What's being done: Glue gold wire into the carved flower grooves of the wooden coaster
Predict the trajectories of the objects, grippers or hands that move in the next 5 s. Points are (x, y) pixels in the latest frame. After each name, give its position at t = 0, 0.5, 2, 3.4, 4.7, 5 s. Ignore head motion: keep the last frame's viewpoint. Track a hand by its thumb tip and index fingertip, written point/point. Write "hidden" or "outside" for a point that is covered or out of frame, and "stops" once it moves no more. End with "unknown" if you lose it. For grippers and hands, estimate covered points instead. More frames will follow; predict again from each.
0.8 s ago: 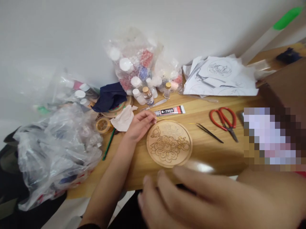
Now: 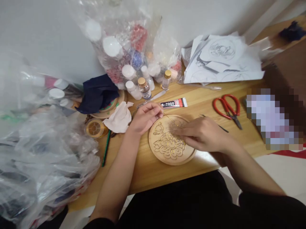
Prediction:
thin gold wire: (172, 120) (177, 108) (178, 115) (179, 115) (183, 113) (184, 113)
left hand: (163, 109)/(158, 112) (163, 110)/(160, 111) (160, 105)/(159, 109) (158, 103)/(159, 108) (164, 110)/(164, 118) (165, 111)/(160, 122)
right hand: (182, 135)/(173, 135) (191, 114)/(182, 108) (190, 118)/(183, 117) (189, 118)/(190, 122) (184, 116)/(174, 115) (184, 116)/(175, 115)

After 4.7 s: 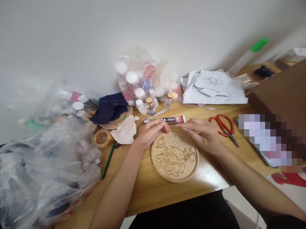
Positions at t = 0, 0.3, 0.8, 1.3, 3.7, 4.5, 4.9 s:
thin gold wire: (183, 127) (183, 127) (184, 128) (183, 129) (180, 131) (185, 134) (180, 133)
left hand: (167, 123)/(167, 131) (168, 124)/(163, 135) (172, 132)/(167, 135) (172, 133)/(168, 137) (168, 130)/(167, 133) (168, 124)/(166, 133) (165, 119)/(165, 130)
right hand: (183, 130)/(175, 128) (184, 129)/(176, 128) (191, 124)/(186, 125) (180, 129)/(178, 129) (223, 108)/(204, 104) (190, 123)/(188, 129) (182, 133)/(183, 138)

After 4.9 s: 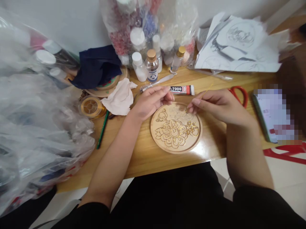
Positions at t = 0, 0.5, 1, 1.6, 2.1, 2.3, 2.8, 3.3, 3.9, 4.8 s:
right hand: (191, 103)/(190, 110) (189, 104)/(188, 111) (188, 105)/(188, 112) (190, 103)/(188, 109) (188, 104)/(185, 110) (187, 104)/(184, 110) (184, 103)/(182, 110) (185, 102)/(182, 107) (186, 100)/(183, 107) (188, 98)/(187, 107)

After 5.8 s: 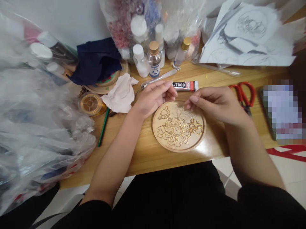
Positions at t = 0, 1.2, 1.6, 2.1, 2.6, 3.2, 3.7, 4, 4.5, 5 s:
thin gold wire: (191, 99) (197, 95) (197, 95) (194, 97) (193, 97) (195, 98) (197, 96) (194, 97) (196, 95) (194, 98)
right hand: (189, 100)/(188, 107) (193, 95)/(193, 106) (192, 96)/(193, 106) (192, 96)/(192, 105) (191, 97)/(191, 105) (191, 97)/(194, 108) (191, 98)/(192, 106) (191, 97)/(191, 104) (194, 94)/(194, 102) (189, 103)/(191, 108)

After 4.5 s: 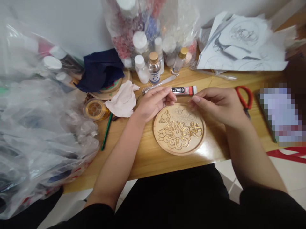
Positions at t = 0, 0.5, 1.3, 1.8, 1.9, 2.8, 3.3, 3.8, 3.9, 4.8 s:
thin gold wire: (194, 99) (192, 102) (192, 102) (194, 103) (193, 103) (194, 99) (196, 106) (192, 99) (191, 99) (203, 105)
right hand: (192, 99)/(192, 106) (187, 107)/(190, 111) (186, 106)/(187, 112) (188, 105)/(193, 114) (188, 105)/(193, 114) (201, 101)/(199, 111) (201, 106)/(197, 114) (201, 101)/(192, 109) (198, 97)/(193, 109) (206, 85)/(205, 104)

